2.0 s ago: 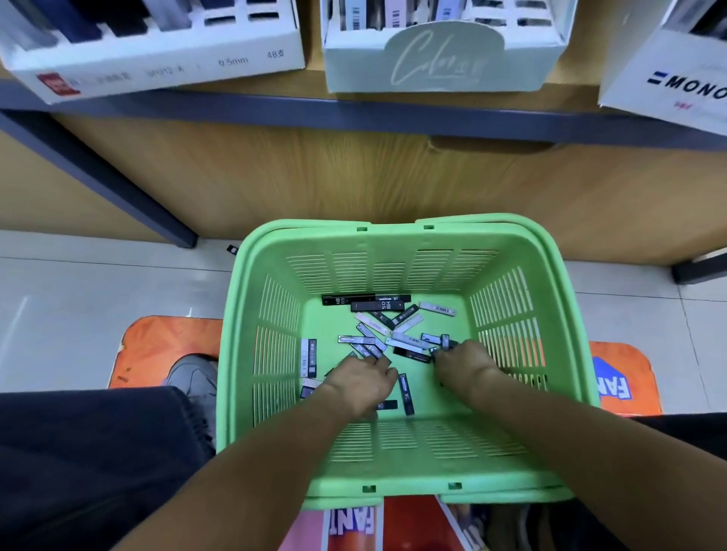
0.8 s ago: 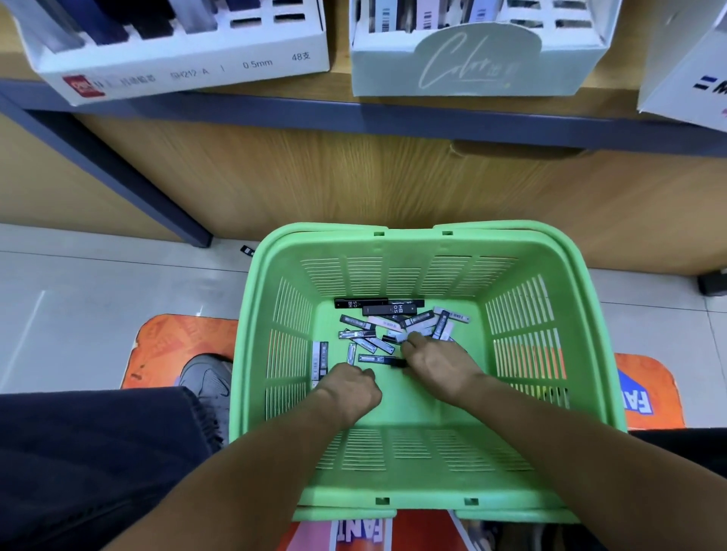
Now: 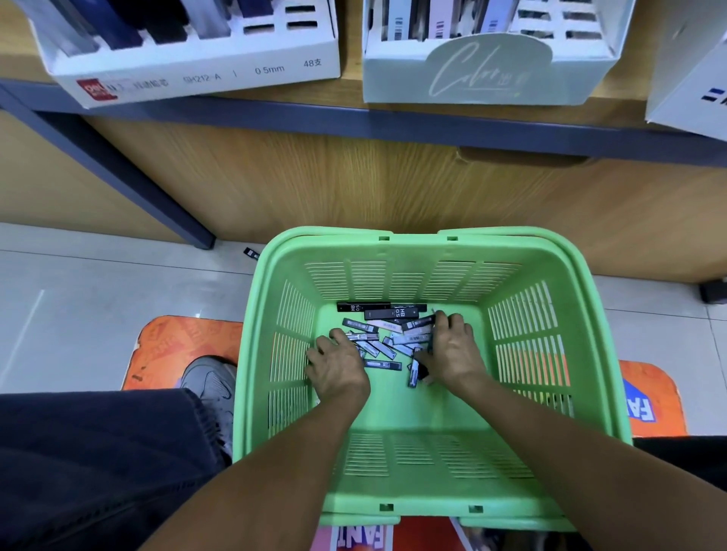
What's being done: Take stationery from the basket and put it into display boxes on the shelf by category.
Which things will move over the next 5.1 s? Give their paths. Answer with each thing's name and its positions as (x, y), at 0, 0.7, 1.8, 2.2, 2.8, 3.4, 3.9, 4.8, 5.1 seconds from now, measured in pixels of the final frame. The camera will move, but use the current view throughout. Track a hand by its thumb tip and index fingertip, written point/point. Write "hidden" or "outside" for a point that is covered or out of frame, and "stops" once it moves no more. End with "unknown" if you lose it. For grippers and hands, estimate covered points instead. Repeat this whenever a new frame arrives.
bunch of pencil lead cases: (389, 337) (376, 341) (355, 334) (355, 337) (354, 331) (379, 340) (384, 337) hidden hidden
small black lead case: hidden hidden hidden hidden hidden hidden (422, 336) (643, 63) outside
left hand: (341, 375)/(335, 342) (373, 375)/(339, 366) (379, 335)/(377, 334) (385, 327)/(381, 336) (373, 336)/(369, 335) (371, 357)/(380, 348) (411, 340)/(401, 337) (618, 49)/(567, 62) outside
right hand: (412, 353)/(436, 315) (394, 348)/(406, 316) (393, 365)/(389, 340) (394, 346)/(388, 331) (413, 351)/(412, 338) (410, 369)/(414, 365) (416, 342)/(409, 328) (601, 164)/(596, 134) (606, 31)/(603, 6)

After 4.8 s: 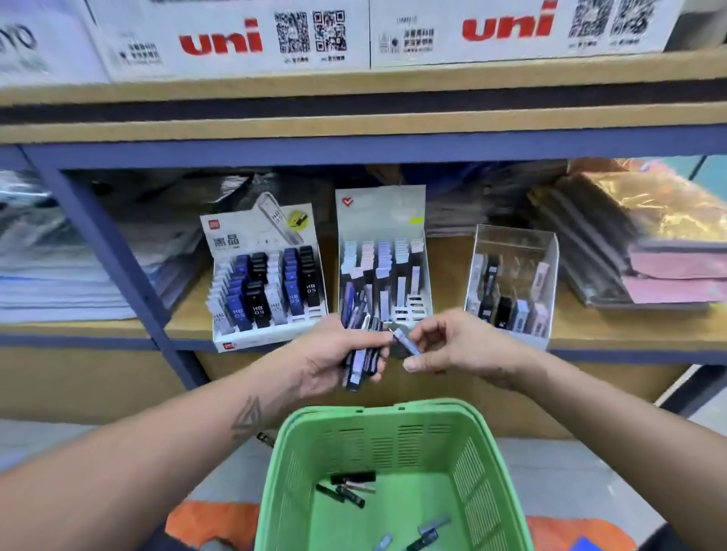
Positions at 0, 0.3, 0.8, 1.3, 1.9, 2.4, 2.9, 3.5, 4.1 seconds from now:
bunch of pencil lead cases: (360, 339) (360, 308) (380, 297) (445, 281) (448, 289) (452, 275) (443, 286) stops
small black lead case: (406, 342) (400, 313) (412, 312) (483, 275) (485, 272) (495, 259) (498, 267) stops
left hand: (395, 341)/(390, 340) (392, 308)/(384, 305) (406, 299)/(403, 290) (475, 283)/(465, 274) (475, 281)/(485, 286) (484, 280)/(478, 275) (474, 290)/(467, 283) stops
right hand: (403, 368)/(407, 358) (395, 335)/(397, 327) (417, 318)/(407, 291) (486, 253)/(489, 253) (499, 253)/(497, 257) (515, 239)/(514, 228) (513, 246)/(508, 236) (506, 253)/(500, 243) (506, 254)/(499, 246)

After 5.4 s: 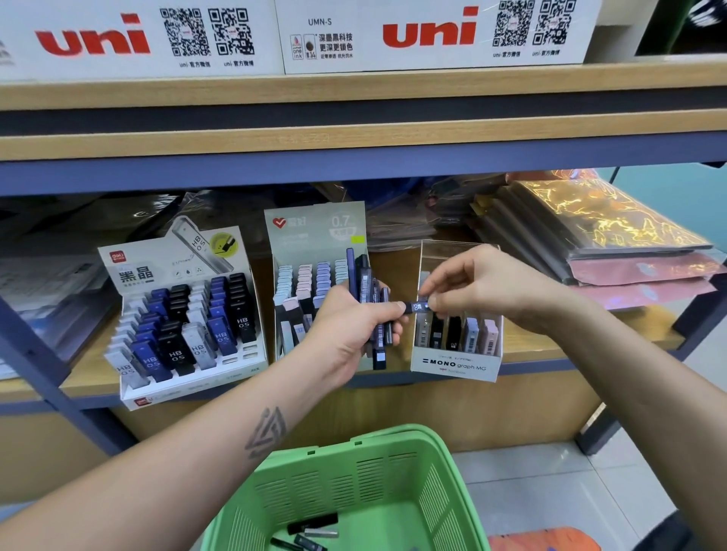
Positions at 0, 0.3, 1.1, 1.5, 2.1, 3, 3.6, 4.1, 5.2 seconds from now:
bunch of pencil lead cases: (371, 309) (387, 311) (388, 319) (390, 322) (388, 327) (365, 311) (365, 307) (376, 306) (378, 303)
small black lead case: (417, 307) (438, 298) (458, 295) (455, 291) hidden hidden hidden (456, 290) (456, 290)
small black lead case: hidden hidden hidden hidden hidden (416, 309) (423, 287) (463, 244) (440, 265)
left hand: (405, 312)/(391, 296) (420, 313)/(404, 298) (423, 323)/(405, 308) (426, 325)/(416, 317) (424, 335)/(417, 326) (398, 317)/(391, 303) (404, 309)/(394, 294) (414, 306)/(402, 293) (415, 297)/(402, 288)
right hand: (428, 308)/(420, 299) (436, 306)/(430, 299) (464, 279)/(457, 272) (474, 280)/(463, 281) (402, 318)/(403, 312) (430, 321)/(426, 304) (440, 294)/(426, 272) (476, 228)/(480, 217) (437, 242)/(431, 239)

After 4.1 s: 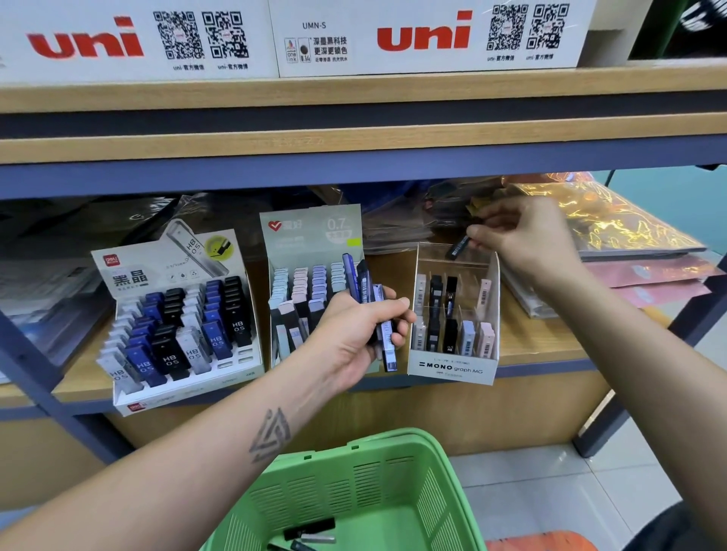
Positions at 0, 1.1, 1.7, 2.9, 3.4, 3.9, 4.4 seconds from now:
bunch of pencil lead cases: (371, 309) (373, 306) (337, 274) (358, 278) (379, 275) (381, 287) (388, 299)
small black lead case: (459, 247) (436, 268) hidden hidden (438, 262) stops
small black lead case: hidden hidden (375, 298) (414, 271) (471, 245) (460, 289) (450, 299)
left hand: (409, 310)/(398, 296) (410, 301)/(397, 291) (364, 256)/(363, 274) (398, 288)/(378, 282) (415, 264)/(409, 275) (411, 275)/(406, 287) (419, 287)/(415, 298)
right hand: (472, 231)/(475, 220) (432, 245)/(426, 242) (388, 316)/(393, 308) (430, 277)/(424, 257) (479, 240)/(479, 223) (462, 278)/(459, 270) (465, 280)/(460, 276)

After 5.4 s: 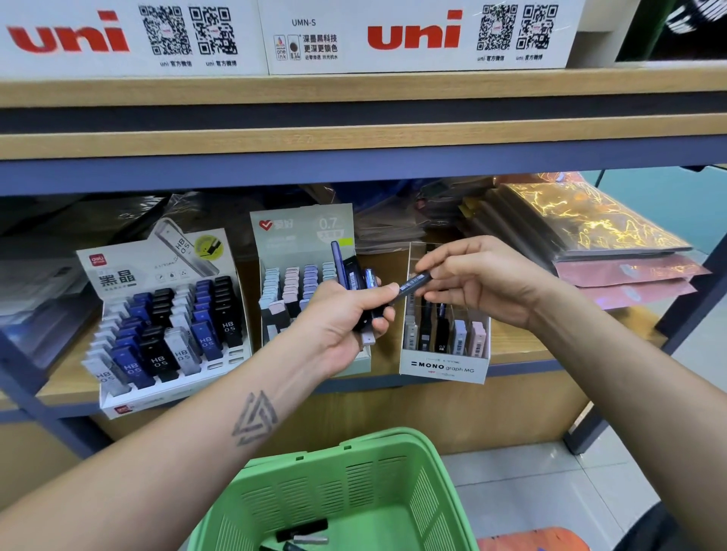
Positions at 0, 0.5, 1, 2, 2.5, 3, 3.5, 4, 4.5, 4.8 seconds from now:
bunch of pencil lead cases: (357, 289) (353, 279) (355, 276) (368, 276) (368, 283) (369, 289) (367, 293) (367, 281) (367, 285) (371, 291)
small black lead case: (413, 284) (399, 296) (413, 270) (445, 240) (430, 255) stops
small black lead case: hidden hidden hidden hidden hidden hidden (402, 288) (404, 293) (453, 271) (450, 284)
left hand: (401, 295)/(386, 291) (397, 287)/(380, 282) (389, 276)/(383, 284) (397, 282)/(397, 287) (394, 288)/(395, 293) (393, 297)/(393, 293) (396, 293)/(404, 293) (400, 284)/(397, 288) (400, 282)/(396, 288) (402, 287)/(400, 295)
right hand: (433, 280)/(418, 274) (405, 308)/(397, 291) (418, 267)/(405, 265) (452, 225)/(454, 217) (435, 248)/(432, 237) (443, 244)/(436, 238) (411, 271)/(408, 263) (404, 301)/(399, 291) (458, 261)/(458, 254) (456, 272)/(455, 261)

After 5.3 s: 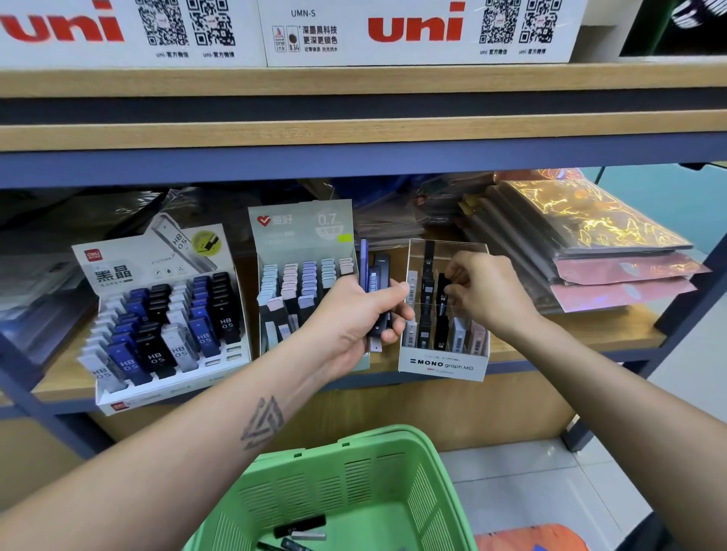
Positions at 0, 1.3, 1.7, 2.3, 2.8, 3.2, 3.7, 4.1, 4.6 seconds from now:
bunch of pencil lead cases: (375, 292) (349, 282) (360, 269) (366, 286) (374, 293) (375, 295) (376, 305) (349, 284) (324, 259)
small black lead case: hidden (407, 286) (407, 289) (453, 266) (445, 291) (443, 292) hidden hidden hidden
long black lead case: hidden hidden hidden hidden hidden hidden (392, 296) (396, 280) (375, 313)
left hand: (407, 291)/(402, 295) (381, 293)/(386, 289) (380, 293)/(383, 282) (401, 289)/(397, 291) (406, 298)/(405, 299) (409, 301)/(407, 302) (414, 312)/(415, 313) (379, 283)/(383, 290) (356, 267)/(342, 273)
right hand: (452, 286)/(448, 277) (426, 299)/(418, 278) (402, 296)/(398, 280) (455, 262)/(455, 244) (448, 289)/(455, 271) (453, 293)/(450, 281) (401, 282)/(397, 279) (423, 269)/(419, 262) (350, 293)/(347, 285)

